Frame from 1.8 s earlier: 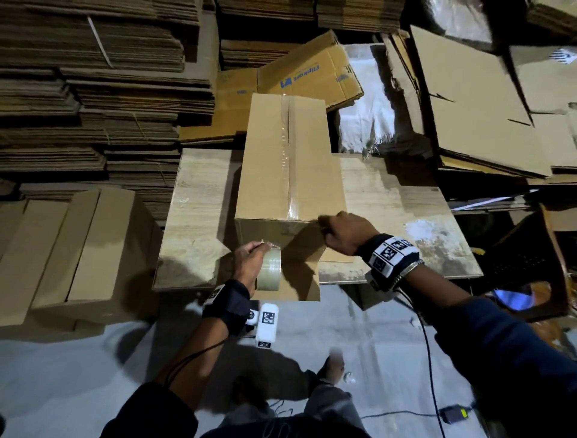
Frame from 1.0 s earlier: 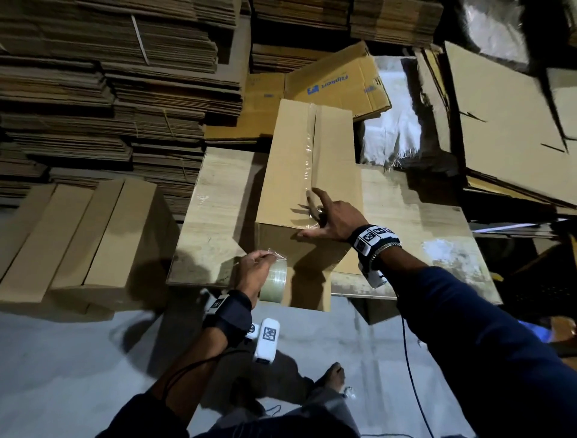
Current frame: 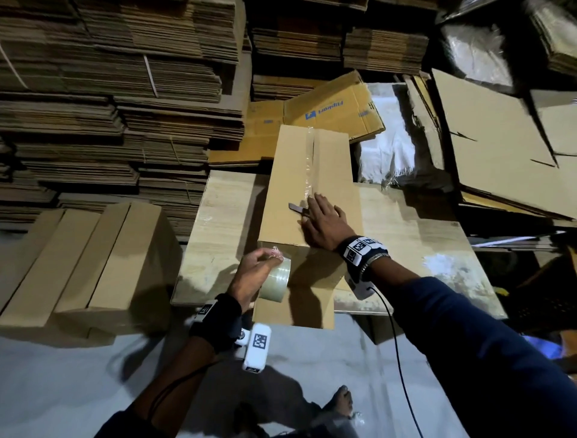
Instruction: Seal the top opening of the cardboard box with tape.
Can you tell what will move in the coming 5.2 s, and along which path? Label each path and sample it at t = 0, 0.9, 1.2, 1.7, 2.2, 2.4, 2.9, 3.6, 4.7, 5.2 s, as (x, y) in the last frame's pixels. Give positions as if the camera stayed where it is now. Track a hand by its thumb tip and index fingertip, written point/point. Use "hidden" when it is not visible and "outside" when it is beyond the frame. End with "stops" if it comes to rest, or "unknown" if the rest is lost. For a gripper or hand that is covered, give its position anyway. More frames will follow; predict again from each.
roll of clear tape: (275, 278) (280, 285) (284, 274) (288, 261) (293, 240) (251, 237) (240, 235) (244, 245) (245, 244) (260, 253)
left hand: (280, 258)/(282, 256) (290, 272)/(288, 265) (295, 260)/(296, 254) (310, 249)/(308, 241) (310, 240)/(299, 237) (272, 238)/(249, 239) (260, 227)/(228, 233) (260, 234)/(245, 245) (258, 234)/(241, 245) (273, 246)/(258, 255)
right hand: (306, 218)/(311, 198) (310, 253)/(310, 230) (317, 257)/(311, 229) (305, 235)/(303, 231) (329, 232)/(330, 234) (368, 239)/(368, 240) (374, 249)/(373, 252) (364, 268)/(366, 259) (318, 249)/(300, 229) (345, 243)/(375, 225)

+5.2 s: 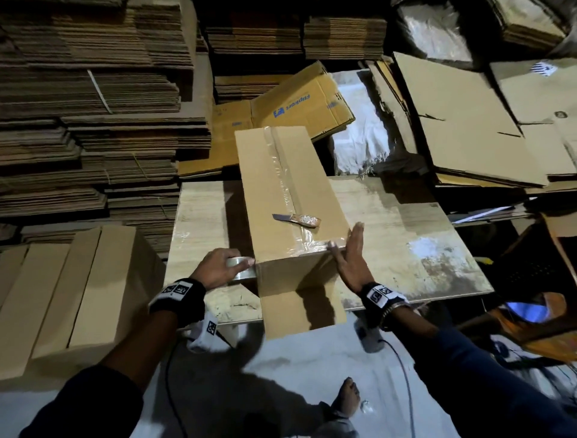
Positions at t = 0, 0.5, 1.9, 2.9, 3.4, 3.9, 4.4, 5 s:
plain brown cardboard box: (292, 212) (284, 214) (275, 217) (275, 217) (275, 217) (278, 216) (279, 214) (282, 214)
roll of clear tape: (241, 268) (256, 275) (227, 293) (231, 297) (222, 292) (226, 307) (232, 306) (235, 275)
small knife with wrapped handle: (297, 219) (297, 219) (282, 229) (248, 291) (259, 287) (276, 256) (269, 261) (270, 258)
left hand: (253, 260)/(239, 271) (260, 263)/(257, 275) (246, 274)/(250, 277) (252, 277)/(252, 281) (237, 271)/(236, 274) (241, 287)/(241, 288) (241, 283)/(243, 286) (256, 240)/(243, 255)
right hand: (327, 245)/(355, 222) (342, 224)/(372, 233) (293, 236)/(305, 232) (253, 297)/(264, 289) (270, 290)/(275, 289) (269, 256)/(288, 247) (263, 266)/(283, 243) (269, 279)/(285, 240)

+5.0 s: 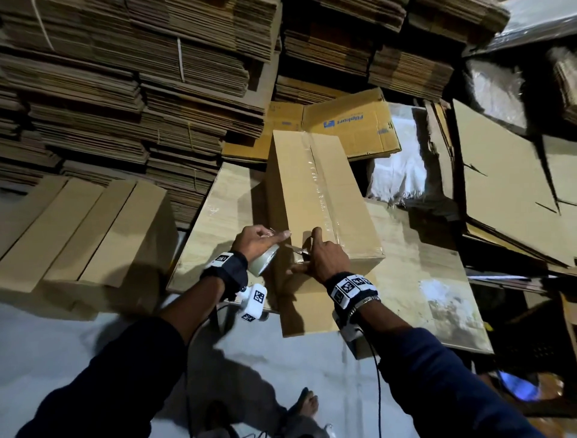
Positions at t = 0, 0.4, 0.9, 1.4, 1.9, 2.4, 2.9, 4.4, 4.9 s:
plain brown cardboard box: (320, 215) (322, 216) (320, 216) (319, 214) (316, 215) (325, 228) (328, 231) (328, 216) (328, 216)
roll of clear tape: (262, 257) (265, 262) (266, 257) (268, 254) (267, 223) (275, 238) (283, 205) (285, 167) (294, 145)
small knife with wrapped handle: (299, 251) (304, 252) (302, 245) (311, 250) (354, 192) (359, 212) stops
left hand: (292, 230)/(273, 241) (294, 238)/(275, 248) (290, 240)/(274, 243) (294, 239)/(278, 240) (286, 211)/(270, 207) (292, 232)/(275, 222) (301, 202)/(285, 193) (298, 167)/(293, 154) (305, 140)/(299, 124)
right hand: (290, 271)/(314, 239) (288, 268)/(314, 241) (291, 268)/(315, 240) (303, 266)/(317, 246) (350, 208)/(358, 198) (353, 228)/(360, 221) (317, 199)/(326, 190) (294, 143)/(295, 154) (302, 130)/(303, 133)

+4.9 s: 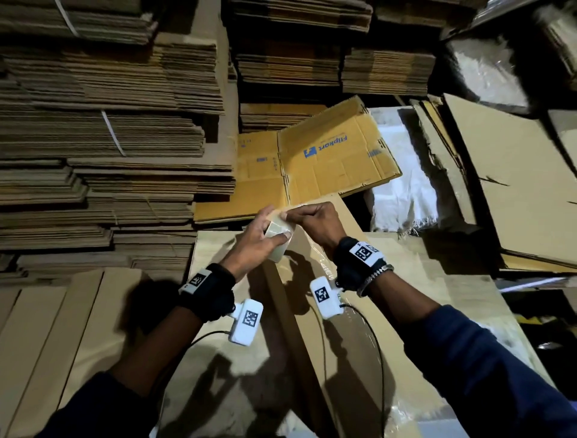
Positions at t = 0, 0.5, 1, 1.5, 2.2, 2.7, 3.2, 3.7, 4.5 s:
roll of clear tape: (278, 238) (273, 214) (236, 218) (243, 226) (244, 228) (245, 231) (247, 234) (248, 228) (256, 233)
left hand: (292, 233)/(278, 205) (286, 217)/(275, 218) (254, 206)/(227, 220) (260, 211)/(236, 227) (261, 214)/(237, 223) (260, 216)/(240, 229) (257, 221)/(243, 227) (257, 230)/(245, 240) (261, 234)/(258, 230)
right hand: (285, 216)/(286, 216) (301, 200)/(304, 207) (346, 179)/(352, 189) (340, 195)/(345, 203) (322, 190)/(333, 200) (314, 193)/(321, 201) (260, 212)/(269, 218) (250, 216)/(262, 210) (395, 314)/(401, 300)

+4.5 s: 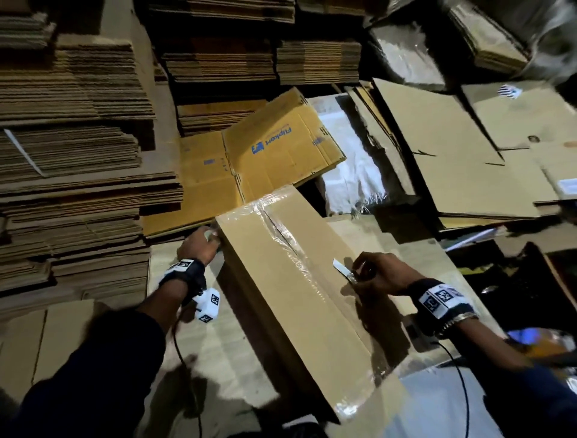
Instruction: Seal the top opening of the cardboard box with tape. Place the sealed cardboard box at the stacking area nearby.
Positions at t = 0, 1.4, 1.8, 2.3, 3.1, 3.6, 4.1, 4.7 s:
roll of clear tape: (211, 237) (174, 241) (156, 249) (158, 264) (234, 229) (484, 265) (464, 306) hidden
small knife with wrapped handle: (350, 275) (207, 226) (205, 202) (223, 202) (298, 207) (459, 259) (467, 324) (462, 331)
left hand: (216, 237)/(212, 234) (203, 230)/(199, 232) (174, 231)/(173, 234) (161, 245)/(166, 248) (247, 212)/(240, 215) (451, 236)/(444, 237) (463, 311)/(462, 306) (450, 322)/(457, 316)
right hand: (353, 289)/(356, 275) (213, 238)/(219, 236) (208, 214)/(220, 211) (209, 226)/(233, 207) (283, 212)/(293, 220) (441, 248)/(439, 262) (473, 333)/(468, 329) (467, 328)/(463, 327)

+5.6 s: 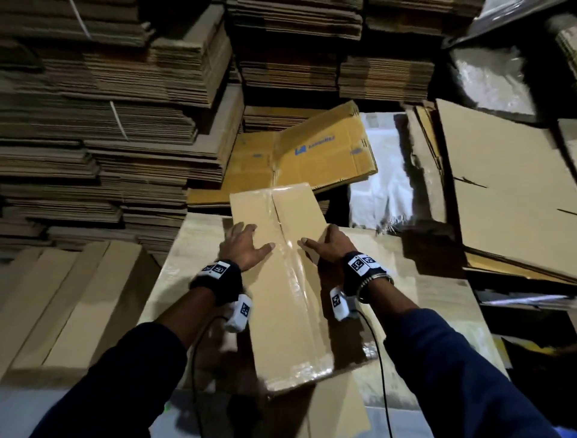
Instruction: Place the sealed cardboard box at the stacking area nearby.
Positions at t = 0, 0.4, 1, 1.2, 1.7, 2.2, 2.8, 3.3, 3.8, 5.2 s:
plain brown cardboard box: (298, 284) (284, 281) (269, 204) (273, 204) (276, 230) (262, 218) (277, 273) (279, 289) (262, 280) (258, 241)
left hand: (274, 245)/(254, 226) (278, 240)/(233, 211) (265, 192)/(171, 125) (276, 210)/(167, 157) (262, 212)/(188, 192) (247, 213)/(188, 198) (240, 348)/(220, 328) (264, 343)/(243, 281) (181, 322)/(183, 295) (217, 215)/(217, 191)
right hand: (301, 241)/(326, 234) (279, 235)/(322, 233) (278, 196)/(342, 178) (283, 214)/(351, 186) (328, 181)/(341, 195) (302, 200)/(330, 194) (309, 340)/(326, 313) (325, 345)/(333, 359) (297, 296)/(310, 276) (270, 137)/(289, 153)

